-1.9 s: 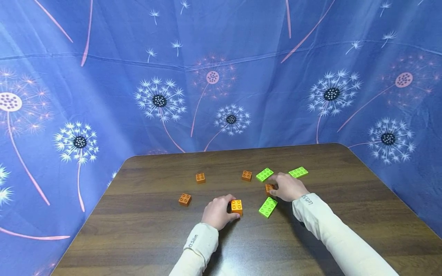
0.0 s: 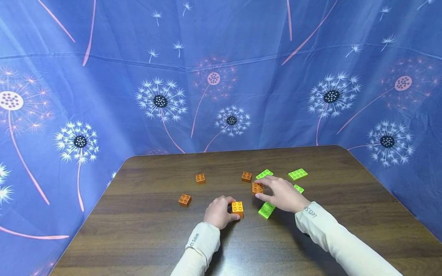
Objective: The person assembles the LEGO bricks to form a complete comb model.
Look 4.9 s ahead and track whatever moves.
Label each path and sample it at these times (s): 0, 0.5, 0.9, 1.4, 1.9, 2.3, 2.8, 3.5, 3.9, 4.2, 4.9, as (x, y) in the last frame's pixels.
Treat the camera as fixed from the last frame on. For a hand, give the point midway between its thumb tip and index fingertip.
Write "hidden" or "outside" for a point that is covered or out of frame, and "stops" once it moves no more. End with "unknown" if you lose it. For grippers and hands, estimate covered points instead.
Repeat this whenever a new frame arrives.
orange square brick: (257, 188) (244, 194) (237, 200) (237, 203) stops
right hand: (260, 190) (246, 196) (241, 202) (239, 206) (240, 207) (241, 209) (241, 210) (249, 203) (267, 206) (272, 212) (266, 211)

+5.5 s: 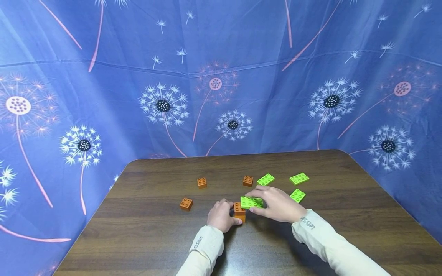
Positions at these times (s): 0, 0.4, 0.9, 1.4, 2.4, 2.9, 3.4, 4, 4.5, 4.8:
lime green flat plate: (251, 202) (246, 203) stops
left hand: (242, 216) (243, 217) (243, 217) (243, 218) (243, 218) (240, 217) (220, 200) (198, 199) (190, 205) (189, 206)
right hand: (253, 205) (246, 206) (245, 207) (245, 210) (243, 212) stops

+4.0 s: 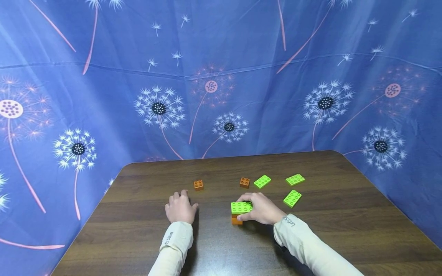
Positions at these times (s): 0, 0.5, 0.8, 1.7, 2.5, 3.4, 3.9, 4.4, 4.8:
orange square brick: (185, 205) (187, 204) (187, 205) (199, 196) (218, 190) (232, 204) (235, 208) stops
left hand: (195, 201) (187, 208) (186, 209) (201, 201) (220, 193) (237, 206) (240, 211) stops

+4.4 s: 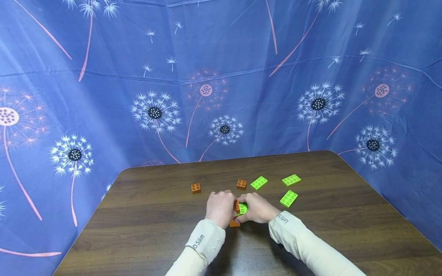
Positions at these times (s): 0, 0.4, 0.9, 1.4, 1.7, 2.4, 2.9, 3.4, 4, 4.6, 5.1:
lime green flat plate: (289, 199) (289, 199) (289, 199) (289, 199) (289, 199) (287, 200) (285, 202) (282, 201) (269, 195) (251, 199) (244, 202)
left hand: (239, 211) (238, 212) (241, 212) (242, 211) (242, 211) (242, 210) (246, 212) stops
right hand: (239, 217) (239, 218) (239, 216) (240, 218) (244, 217) (280, 196) (294, 203) (286, 204) (271, 197) (253, 201) (245, 205)

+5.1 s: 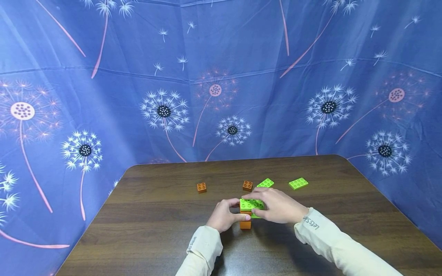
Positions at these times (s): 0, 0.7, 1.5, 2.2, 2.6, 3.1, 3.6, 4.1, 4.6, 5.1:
lime green flat plate: (255, 215) (256, 217) (257, 217) (256, 217) (256, 216) (247, 217) stops
orange square brick: (202, 187) (202, 187) (202, 187) (202, 187) (202, 187) (202, 187) (202, 187) (202, 187) (207, 192) (216, 187)
left hand: (254, 214) (254, 214) (254, 214) (254, 213) (254, 215) (233, 203) (207, 187) (201, 190) (209, 195) (218, 192)

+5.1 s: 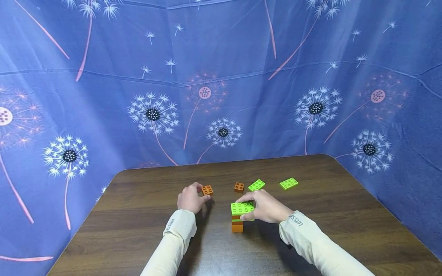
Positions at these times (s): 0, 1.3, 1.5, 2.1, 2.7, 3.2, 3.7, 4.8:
lime green flat plate: (238, 220) (237, 220) (237, 220) (237, 221) (236, 221) (236, 221) hidden (247, 218)
orange square brick: (207, 190) (235, 203) (236, 204) (240, 207) (237, 205) stops
left hand: (209, 195) (238, 209) (239, 210) (238, 212) (241, 211) stops
right hand: (243, 214) (244, 216) (244, 217) (243, 218) (243, 217) (243, 217) (242, 217) (262, 190)

